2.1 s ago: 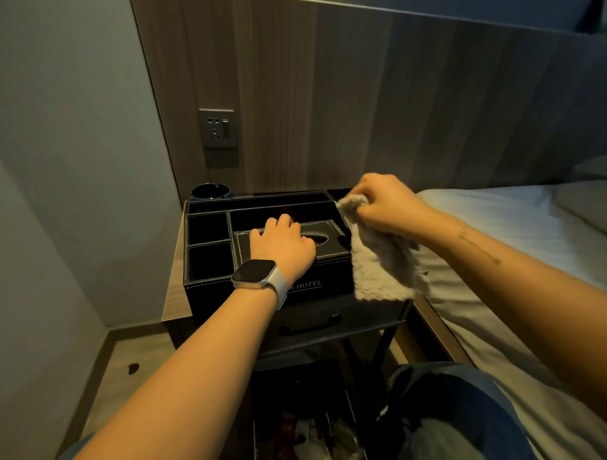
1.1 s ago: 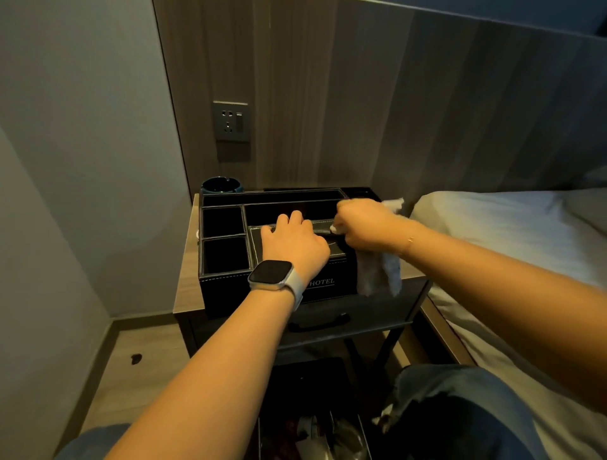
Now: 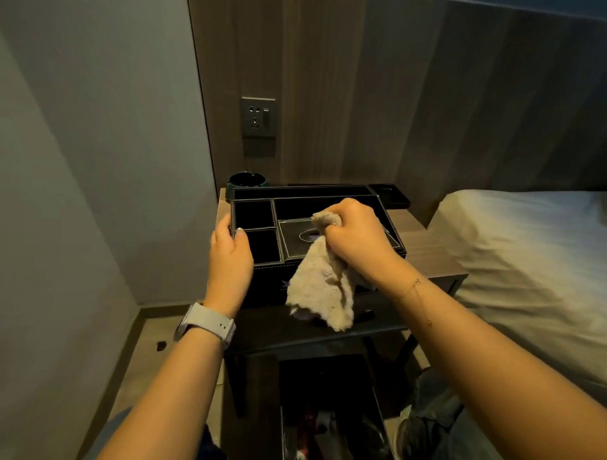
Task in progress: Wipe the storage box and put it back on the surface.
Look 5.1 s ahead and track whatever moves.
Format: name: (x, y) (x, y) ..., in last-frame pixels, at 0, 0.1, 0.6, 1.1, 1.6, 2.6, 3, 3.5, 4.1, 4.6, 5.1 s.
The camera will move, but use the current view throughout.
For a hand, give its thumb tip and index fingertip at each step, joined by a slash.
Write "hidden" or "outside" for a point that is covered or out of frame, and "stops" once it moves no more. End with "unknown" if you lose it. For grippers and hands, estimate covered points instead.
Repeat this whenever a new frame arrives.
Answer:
black leather storage box with tissue lid: (313, 242) (315, 241) (317, 240) (320, 241) (331, 228) (344, 231) (332, 236) (336, 235) (338, 233) (338, 236) (334, 238)
beige cleaning cloth: (322, 283) (315, 288) (302, 279) (320, 285) (328, 258) (399, 318) (384, 283) (313, 267) (318, 263) (362, 271) (378, 235)
left hand: (240, 226)/(231, 207) (238, 228)/(240, 212) (236, 231)/(236, 215) (233, 231)/(225, 213) (262, 230)/(252, 212) (346, 240)/(341, 223) (305, 164)/(293, 178) (298, 178)/(285, 192) (300, 180)/(305, 138) (298, 180)/(303, 138) (299, 180)/(297, 143)
right hand: (330, 225)/(311, 221) (305, 234)/(293, 231) (294, 238)/(299, 246) (291, 232)/(293, 237) (296, 215)/(288, 216) (402, 265)/(398, 239) (377, 229)/(368, 212) (304, 216)/(313, 220) (303, 211)/(314, 212) (331, 218)/(331, 221) (328, 258)/(311, 246)

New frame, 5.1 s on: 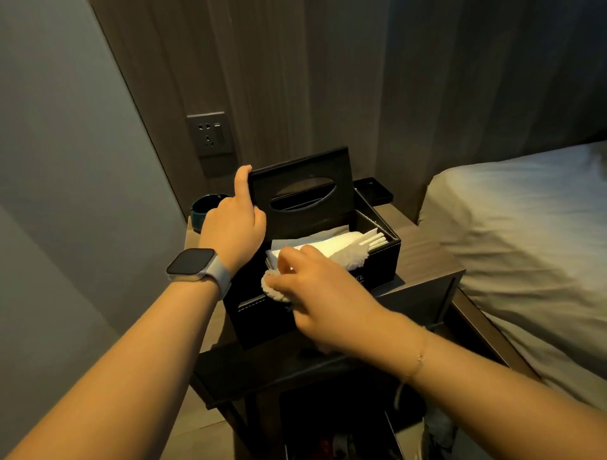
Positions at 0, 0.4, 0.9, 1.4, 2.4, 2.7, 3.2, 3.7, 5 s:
black leather storage box with tissue lid: (305, 261) (306, 261) (305, 257) (294, 270) (294, 269) (292, 269) (262, 285) stops
beige cleaning cloth: (346, 258) (310, 206) (345, 200) (410, 224) (388, 198) (448, 254) (385, 253) (405, 272) (389, 277)
left hand: (254, 204)/(243, 162) (251, 207)/(222, 161) (248, 202)/(230, 182) (238, 209)/(232, 222) (235, 210)/(228, 222) (231, 211)/(230, 217) (200, 221)/(192, 237) (296, 235)/(288, 205) (311, 258)/(284, 194)
right hand: (292, 296)/(271, 284) (336, 170)/(338, 161) (363, 154)/(346, 140) (378, 190)/(356, 184) (344, 234)/(336, 223) (383, 223)/(380, 225) (324, 232)/(327, 234) (377, 223)/(358, 215) (340, 245)/(340, 242)

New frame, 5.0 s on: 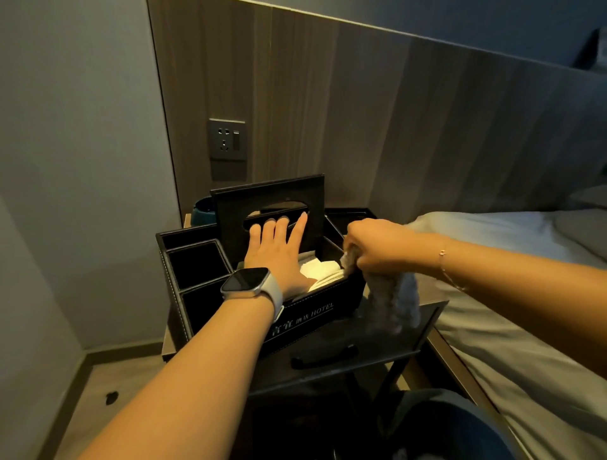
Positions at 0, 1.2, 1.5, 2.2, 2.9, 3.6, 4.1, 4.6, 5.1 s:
black leather storage box with tissue lid: (266, 283) (266, 283) (263, 286) (267, 287) (277, 282) (275, 287) (300, 285) (294, 275) (295, 278)
beige cleaning cloth: (391, 294) (289, 395) (336, 318) (322, 373) (385, 355) (319, 382) (326, 372) (282, 375) (304, 416)
left hand: (318, 268)/(303, 204) (316, 270)/(304, 207) (315, 269)/(303, 206) (289, 250)/(301, 213) (293, 308)/(304, 290) (231, 293)/(236, 261) (266, 288)/(273, 252) (225, 273)/(186, 252) (247, 312)/(200, 259)
right hand: (350, 258)/(348, 256) (315, 349)/(318, 342) (370, 276)/(376, 276) (340, 325)/(343, 322) (391, 300)/(393, 290) (340, 321)/(332, 297) (346, 310)/(351, 277) (274, 379)/(290, 332) (311, 355)/(309, 331)

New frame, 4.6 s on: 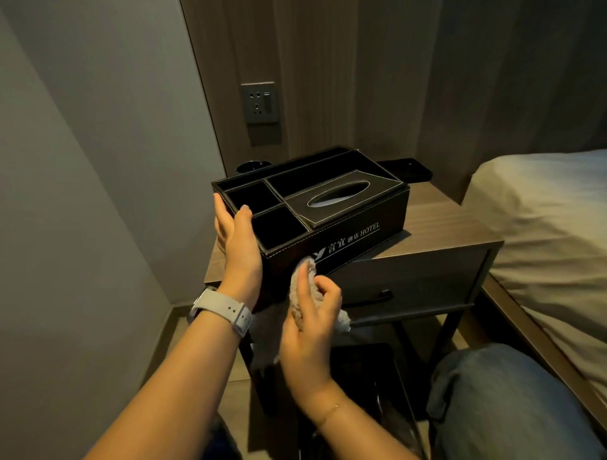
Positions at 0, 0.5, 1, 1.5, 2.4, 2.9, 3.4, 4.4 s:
black leather storage box with tissue lid: (313, 211) (313, 212) (329, 217) (318, 214) (315, 223) (308, 224) (306, 224) (312, 228)
beige cleaning cloth: (302, 299) (321, 334) (424, 300) (440, 299) (401, 325) (394, 272) (413, 295) (406, 281)
left hand: (244, 206)/(213, 192) (266, 241)/(225, 197) (251, 203)/(240, 159) (386, 161)/(378, 166) (378, 176)/(381, 183) (377, 178)/(381, 189) (379, 174)/(382, 186) (317, 244)/(260, 248)
right hand: (296, 305)/(305, 258) (331, 283)/(323, 256) (443, 246)/(446, 219) (442, 248)/(436, 229) (385, 279)/(397, 241) (403, 222)/(403, 204) (411, 236)/(408, 249) (405, 216)/(397, 209)

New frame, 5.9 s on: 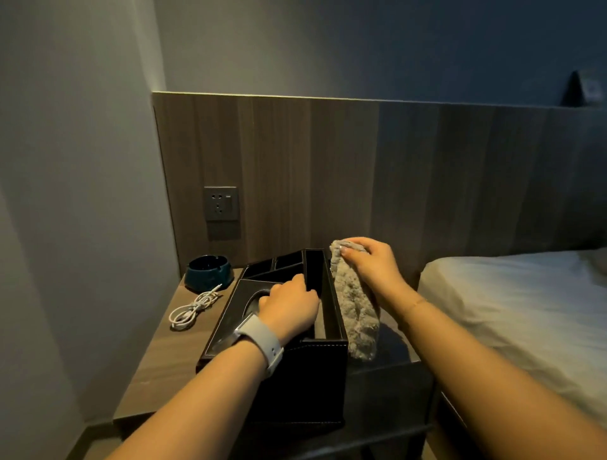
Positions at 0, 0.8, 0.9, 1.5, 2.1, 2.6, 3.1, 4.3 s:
black leather storage box with tissue lid: (283, 332) (282, 330) (283, 330) (287, 330) (281, 331) (268, 321) (266, 320) (269, 316)
beige cleaning cloth: (355, 302) (384, 388) (408, 411) (358, 247) (379, 326) (330, 285) (322, 365) (350, 374)
left hand: (310, 288)/(308, 285) (303, 292)/(306, 293) (302, 293)/(306, 296) (256, 308)/(268, 302) (273, 290)/(281, 291) (293, 301)/(302, 273) (292, 295)/(296, 270) (292, 293)/(292, 268)
right hand: (343, 247)/(336, 242) (330, 312)/(324, 309) (333, 328)/(329, 326) (310, 245)/(312, 248) (369, 257)/(362, 254) (338, 256)/(324, 259) (315, 348)/(314, 325) (333, 335)/(332, 343)

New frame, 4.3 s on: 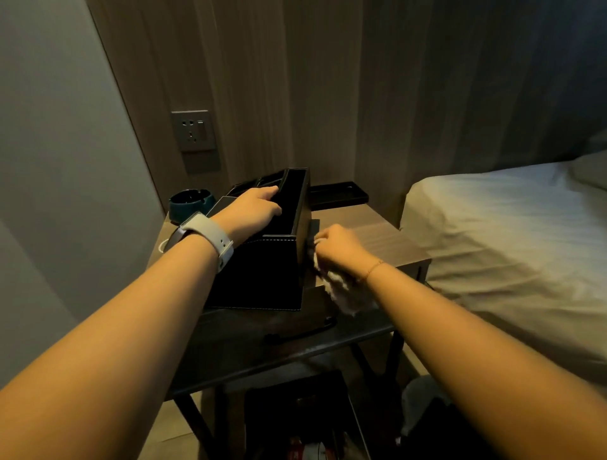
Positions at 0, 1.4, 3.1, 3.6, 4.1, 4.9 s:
black leather storage box with tissue lid: (258, 237) (278, 232) (311, 237) (311, 238) (317, 237) (308, 230)
beige cleaning cloth: (340, 283) (95, 319) (176, 278) (190, 318) (267, 239) (201, 300)
left hand: (279, 212)/(277, 189) (44, 252)/(101, 252) (175, 223)/(178, 243) (193, 255)/(200, 266) (273, 215)/(268, 205) (183, 254)/(178, 239)
right hand: (323, 250)/(322, 258) (208, 248)/(211, 230) (307, 271)/(293, 226) (307, 268)/(294, 212) (306, 266)/(303, 226) (291, 250)/(283, 221)

